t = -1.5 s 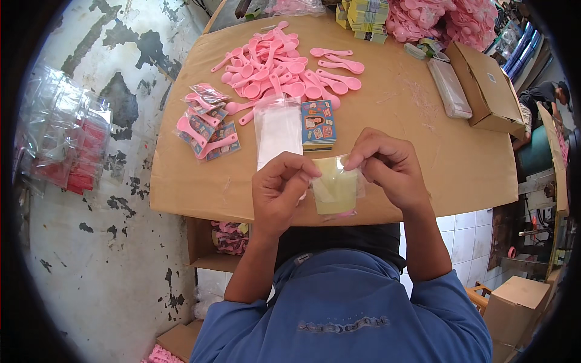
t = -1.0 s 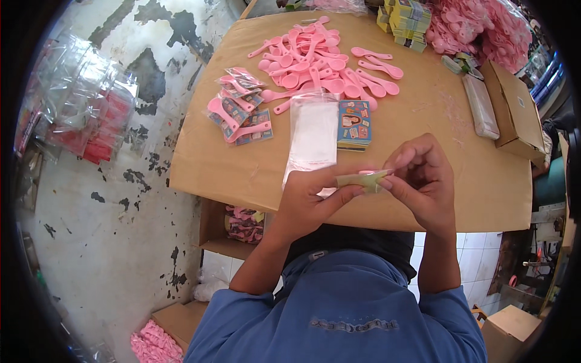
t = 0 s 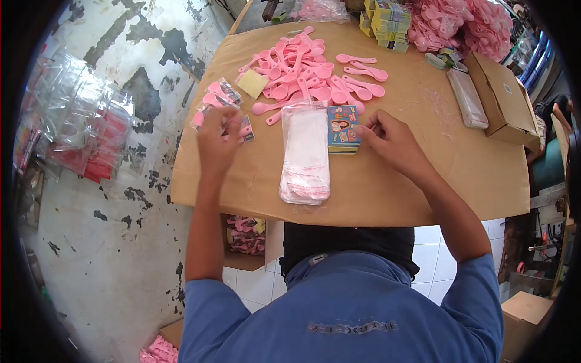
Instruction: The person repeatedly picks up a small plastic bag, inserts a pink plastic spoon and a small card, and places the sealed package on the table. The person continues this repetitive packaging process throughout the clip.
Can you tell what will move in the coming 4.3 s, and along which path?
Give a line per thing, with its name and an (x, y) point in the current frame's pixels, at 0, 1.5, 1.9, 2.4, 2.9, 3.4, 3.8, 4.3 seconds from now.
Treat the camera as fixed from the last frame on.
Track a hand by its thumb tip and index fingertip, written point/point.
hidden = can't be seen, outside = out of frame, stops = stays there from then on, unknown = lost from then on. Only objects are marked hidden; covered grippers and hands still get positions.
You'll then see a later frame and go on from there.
small clear plastic bag: hidden (291, 129) (324, 148) (335, 159) (325, 171) (253, 169) (254, 176) (250, 152)
blue picture card with yellow back: (343, 126) (346, 155) (337, 153) (332, 157) (314, 163) (255, 169) (253, 175) (251, 151)
pink plastic spoon: (354, 59) (354, 59) (354, 59) (354, 59) (354, 59) (354, 59) (354, 56) (347, 156)
left hand: (247, 120)/(240, 118) (302, 141)/(301, 131) (324, 147)/(322, 134) (326, 148)/(303, 112) (313, 145)/(313, 116) (230, 149)/(242, 134) (229, 157)/(243, 139) (217, 145)/(231, 122)
right hand: (359, 131)/(369, 131) (356, 163)/(352, 159) (361, 162)/(358, 155) (349, 165)/(346, 159) (338, 172)/(350, 171) (363, 81)/(356, 72) (367, 61)/(368, 57) (371, 166)/(366, 160)

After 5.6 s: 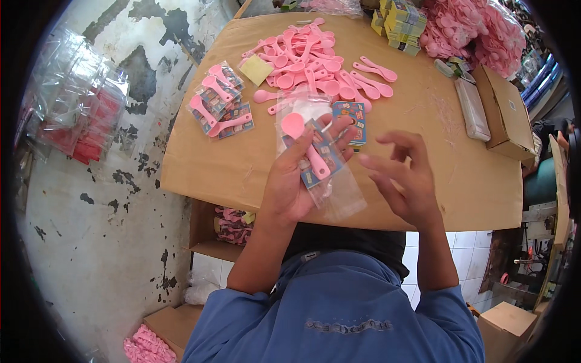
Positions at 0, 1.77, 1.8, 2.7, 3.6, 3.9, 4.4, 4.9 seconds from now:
packaged spoon with yellow-backed card: (255, 69) (255, 69) (255, 69) (255, 69) (255, 69) (255, 69) (256, 69) (231, 65)
small clear plastic bag: (321, 166) (354, 183) (350, 183) (367, 175) (364, 179) (302, 147) (205, 103) hidden
blue picture card with yellow back: (313, 154) (348, 195) (346, 192) (367, 176) (364, 179) (304, 148) (208, 106) hidden
pink plastic spoon: (306, 145) hidden hidden hidden hidden (295, 140) (206, 100) hidden
left hand: (305, 126)/(326, 116) (352, 186)/(354, 147) (351, 181)/(349, 146) (356, 165)/(356, 148) (354, 191)/(358, 160) (281, 155)/(296, 140) (206, 118)/(214, 101) (211, 113)/(202, 124)
right hand: (370, 183)/(359, 172) (440, 117)/(442, 111) (459, 112)/(459, 106) (384, 161)/(378, 153) (382, 176)/(387, 143) (362, 163)/(353, 147) (263, 67)/(264, 47) (231, 66)/(231, 56)

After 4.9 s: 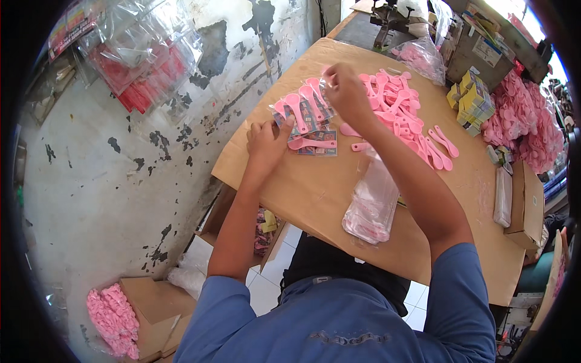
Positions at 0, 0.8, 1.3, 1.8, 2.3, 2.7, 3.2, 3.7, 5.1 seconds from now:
bunch of packaged pink spoons: (305, 116) (288, 141) (231, 206) (255, 230) stops
small clear plastic bag: hidden hidden hidden hidden hidden hidden (343, 154) (379, 170) (411, 220)
blue picture card with yellow back: (414, 182) (414, 182) (414, 182) (414, 182) (414, 182) (414, 182) (442, 177) (430, 209) (422, 226)
left hand: (291, 122)/(273, 127) (283, 135)/(264, 138) (212, 215)/(216, 200) (224, 238)/(232, 231) (235, 189)/(242, 198) (366, 166)/(351, 169) (333, 146)/(333, 148) (383, 167)/(382, 159) (419, 201)/(413, 156)
right hand: (327, 87)/(329, 77) (286, 127)/(306, 114) (220, 201)/(237, 181) (250, 195)/(253, 170) (431, 164)/(439, 167) (412, 183)/(423, 189) (439, 179)/(435, 180) (428, 211)/(423, 205) (417, 228)/(412, 223)

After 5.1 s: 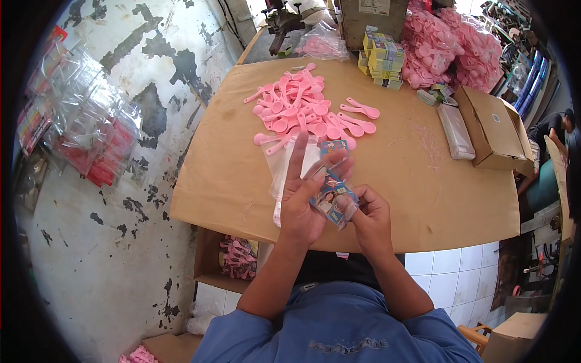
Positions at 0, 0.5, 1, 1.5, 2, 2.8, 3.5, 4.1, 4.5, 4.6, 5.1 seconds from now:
small clear plastic bag: (330, 194) (330, 186) (262, 177) (254, 171) (271, 160) (337, 176) (360, 184) (378, 201) (375, 199) (371, 202) (351, 195)
blue picture card with yellow back: (330, 195) (322, 181) (270, 182) (262, 176) (270, 164) (327, 174) (359, 188) (372, 211) (368, 212) (365, 213) (350, 197)
pink plastic spoon: (364, 108) (364, 108) (364, 108) (356, 89) (341, 185) (317, 169) (367, 173) (371, 197) (372, 203) (369, 203) (352, 184)
left hand: (322, 173)/(306, 136) (321, 169)/(324, 149) (261, 164)/(271, 155) (254, 161)/(266, 152) (243, 155)/(257, 140) (311, 158)/(325, 147) (337, 177)/(345, 157) (364, 205)/(357, 168) (362, 213)/(360, 176) (362, 211)/(359, 177) (350, 193)/(351, 181)
right hand: (343, 199)/(340, 197) (338, 197)/(349, 192) (362, 107)/(363, 97) (361, 91)/(355, 83) (370, 189)/(373, 188) (354, 218)/(354, 199) (362, 194)/(370, 153) (378, 178)/(381, 166) (386, 173)/(388, 165) (399, 165)/(403, 157) (376, 191)/(372, 185)

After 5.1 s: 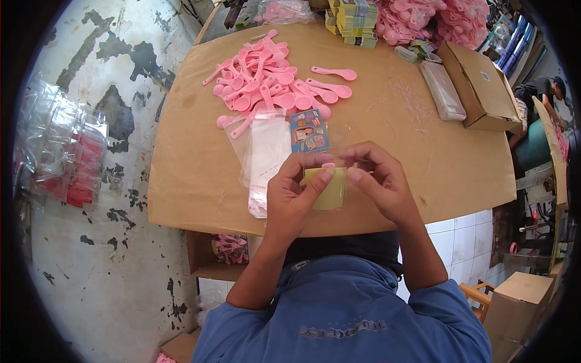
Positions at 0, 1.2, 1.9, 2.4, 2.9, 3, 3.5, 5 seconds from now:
small clear plastic bag: (325, 187) (331, 192) (204, 153) stops
blue picture card with yellow back: (325, 188) (331, 193) (205, 154) stops
pink plastic spoon: (328, 166) hidden (203, 150) stops
small clear plastic bag: hidden hidden hidden (239, 138) (235, 144) (243, 142) (281, 142) (248, 167)
blue picture card with yellow back: (309, 132) (309, 132) (309, 132) (308, 129) (316, 149) (313, 154) (310, 159) (246, 168)
left hand: (328, 173)/(328, 158) (317, 192)/(308, 159) (214, 168)/(210, 159) (237, 138)/(231, 148) (232, 142)/(231, 126) (242, 141)/(240, 124) (273, 143)/(270, 128) (235, 149)/(241, 132)
right hand: (358, 167)/(353, 160) (347, 176)/(351, 157) (322, 142)/(339, 139) (317, 139)/(331, 140) (334, 152)/(330, 152) (331, 155)/(326, 157) (327, 162)/(323, 157) (310, 170)/(314, 166)

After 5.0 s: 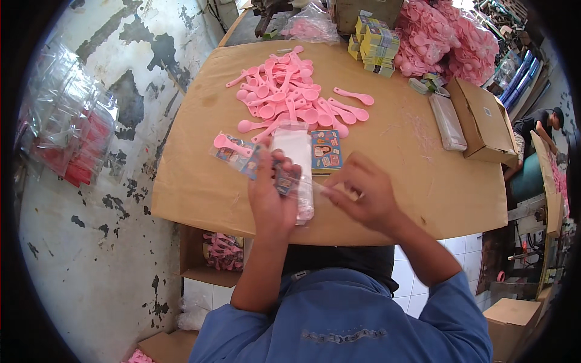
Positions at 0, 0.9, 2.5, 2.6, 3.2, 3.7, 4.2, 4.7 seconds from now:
small clear plastic bag: (271, 172) (239, 163) (311, 180) (307, 180) (352, 182) (342, 200) (351, 205) (330, 201)
blue picture card with yellow back: (271, 172) (241, 163) (309, 174) (299, 172) (356, 189) (346, 208) (353, 217) (330, 206)
pink plastic spoon: (355, 95) (356, 147) (298, 166) (289, 162) (355, 164) (345, 185) (354, 198) (332, 185)
left hand: (262, 153)/(267, 138) (214, 157)/(228, 134) (299, 153)/(315, 137) (292, 149)/(310, 132) (333, 170)/(336, 144) (347, 185)/(338, 151) (354, 205)/(348, 161) (334, 191)/(335, 174)
right hand: (331, 182)/(336, 179) (385, 151)/(390, 150) (343, 210)/(343, 194) (361, 213)/(355, 200) (359, 182)/(368, 141) (372, 171)/(381, 150) (368, 165)/(372, 156) (387, 177)/(384, 168)

